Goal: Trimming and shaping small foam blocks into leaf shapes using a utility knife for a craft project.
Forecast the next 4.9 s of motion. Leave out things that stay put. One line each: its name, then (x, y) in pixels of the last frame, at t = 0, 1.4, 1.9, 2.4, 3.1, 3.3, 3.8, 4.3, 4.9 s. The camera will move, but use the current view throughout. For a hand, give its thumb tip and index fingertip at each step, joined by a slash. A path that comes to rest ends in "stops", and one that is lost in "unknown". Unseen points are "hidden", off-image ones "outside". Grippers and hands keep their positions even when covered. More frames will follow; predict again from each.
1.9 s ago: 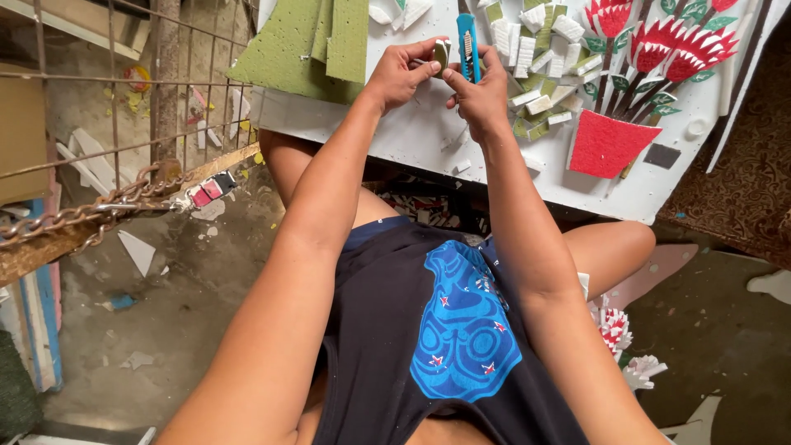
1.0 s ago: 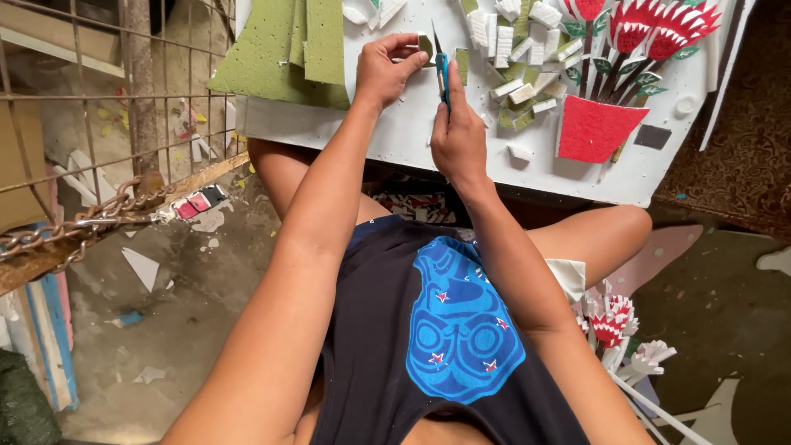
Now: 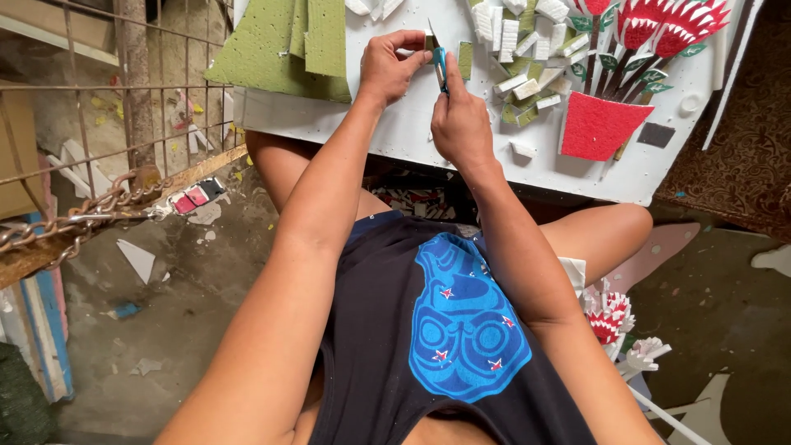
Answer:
blue utility knife: (440, 66) (437, 82) (439, 87) (440, 78) (435, 81) (435, 88) (432, 89) (429, 84) (440, 77)
right hand: (446, 98)/(450, 52) (441, 90)/(443, 66) (442, 98)/(443, 69) (444, 85)/(444, 62) (436, 91)/(440, 63) (437, 101)/(441, 71) (434, 101)/(439, 71) (430, 96)/(436, 65) (441, 91)/(447, 60)

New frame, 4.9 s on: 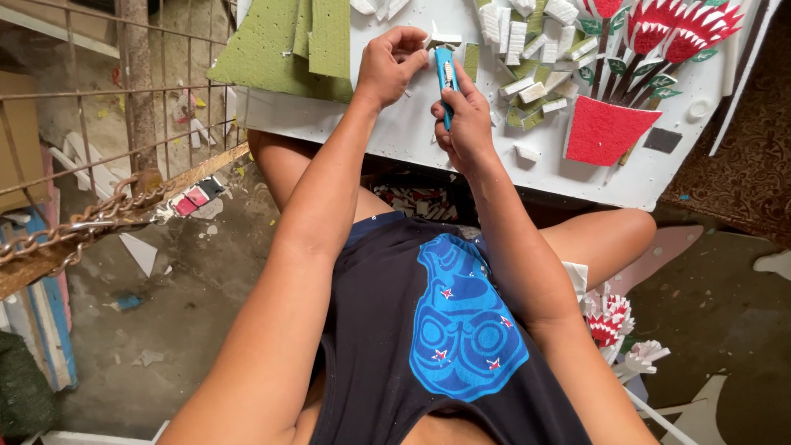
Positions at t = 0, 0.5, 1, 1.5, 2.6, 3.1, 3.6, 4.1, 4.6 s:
blue utility knife: (446, 77) (445, 77) (460, 86) (445, 80) (439, 68) (458, 25) (495, 41) (502, 152) (501, 124)
small green and white foam piece: (444, 41) (438, 41) (440, 38) (439, 36) (439, 38) (439, 40) (429, 33) outside hidden
left hand: (426, 53)/(427, 40) (428, 47)/(424, 42) (425, 40)/(422, 35) (426, 41)/(423, 38) (426, 47)/(424, 41) (424, 41)/(424, 37) (415, 29)/(415, 28) outside (475, 64)/(468, 41)
right hand: (447, 91)/(454, 58) (449, 91)/(451, 59) (463, 105)/(470, 72) (451, 114)/(454, 68) (447, 111)/(446, 61) (455, 49)/(459, 28) (484, 58)/(488, 38) (495, 166)/(499, 149) (489, 143)/(496, 129)

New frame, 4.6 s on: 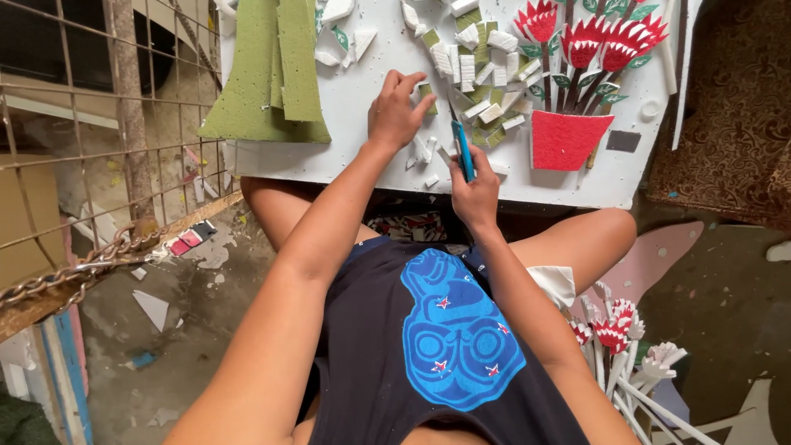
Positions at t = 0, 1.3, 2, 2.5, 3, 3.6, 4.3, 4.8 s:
blue utility knife: (461, 145) (432, 113) (428, 114) (429, 114) (427, 104) stops
small green and white foam piece: (428, 98) (410, 88) (409, 86) (411, 88) stops
left hand: (433, 96)/(424, 78) (413, 82)/(411, 75) (413, 76)/(411, 73) (415, 85)/(412, 75) (417, 87)/(414, 81) (416, 93)/(416, 87) stops
right hand: (453, 162)/(457, 149) (436, 141)/(438, 102) (433, 141)/(434, 102) (438, 143)/(436, 105) (442, 142)/(434, 100) (440, 134)/(431, 93) stops

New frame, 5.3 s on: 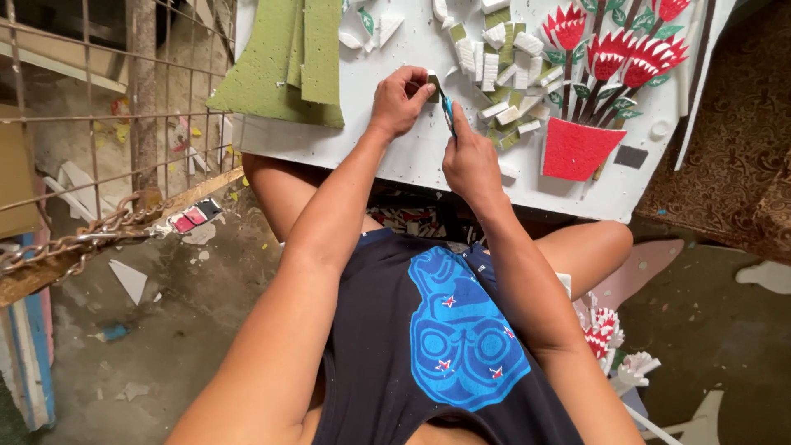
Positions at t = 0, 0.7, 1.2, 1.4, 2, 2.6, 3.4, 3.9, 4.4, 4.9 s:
blue utility knife: (447, 111) (449, 116) (447, 118) (445, 118) (444, 122) (460, 126) (448, 120) (466, 132) (449, 114) (450, 120)
right hand: (455, 141)/(456, 102) (455, 143)/(457, 102) (453, 147)/(453, 108) (452, 147)/(453, 106) (448, 144)/(451, 106) (460, 145)/(469, 110) (451, 140)/(455, 107) (457, 148)/(465, 127) (455, 141)/(456, 102) (457, 148)/(457, 110)

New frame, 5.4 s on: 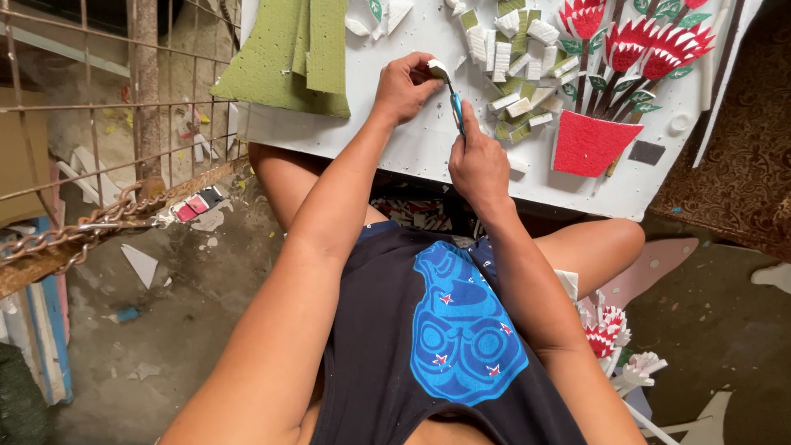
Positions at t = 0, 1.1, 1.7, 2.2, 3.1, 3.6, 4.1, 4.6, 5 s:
blue utility knife: (457, 111) (452, 51) (456, 59) (466, 115) (453, 101) (435, 97) (431, 95) (429, 89) (444, 91)
small green and white foam piece: (439, 70) (412, 63) (419, 59) (424, 62) (420, 61) (422, 61) (422, 63) (421, 68) (422, 58)
left hand: (443, 83)/(440, 68) (416, 70)/(418, 60) (419, 59)/(418, 55) (424, 63)/(423, 51) (420, 52)/(419, 48) (419, 53)/(419, 50) (426, 65)/(419, 57) (425, 69)/(420, 59) (430, 71)/(425, 55)
right hand: (463, 140)/(465, 101) (449, 70)/(453, 56) (452, 82)/(455, 64) (463, 136)/(472, 106) (452, 123)/(467, 83) (436, 120)/(444, 80) (437, 122)/(442, 81) (439, 112)/(438, 72) (444, 101)/(450, 72)

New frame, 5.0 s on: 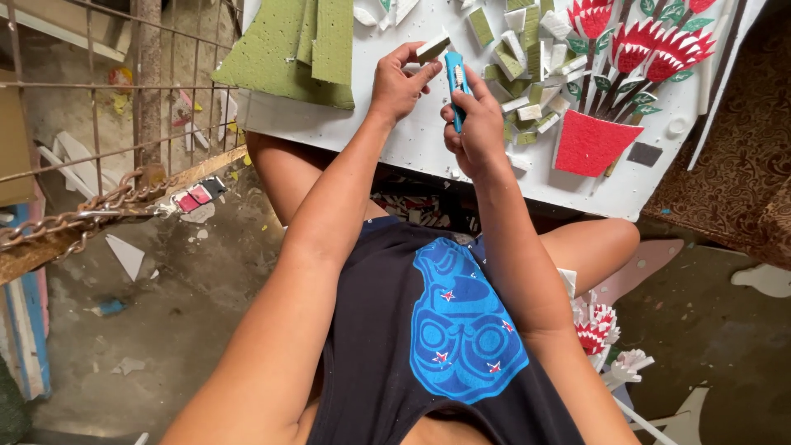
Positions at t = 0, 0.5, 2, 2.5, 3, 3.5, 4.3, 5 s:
blue utility knife: (456, 84) (448, 91) (451, 103) (449, 103) (449, 104) (447, 105) (451, 97) (466, 89)
small green and white foam piece: (433, 49) (431, 50) (436, 64) (436, 57) (439, 61) (440, 62) (447, 62) (439, 61)
left hand: (441, 63)/(436, 46) (438, 56)/(433, 50) (439, 74)/(442, 66) (437, 65)/(438, 59) (440, 68)/(442, 63) (438, 68)/(442, 66) (435, 64)/(434, 57) (429, 59)/(426, 55)
right hand: (456, 94)/(462, 65) (452, 97)/(453, 75) (454, 112)/(454, 84) (452, 109)/(453, 87) (452, 113)/(453, 85) (449, 113)/(449, 85) (453, 104)/(454, 77) (467, 117)/(477, 72)

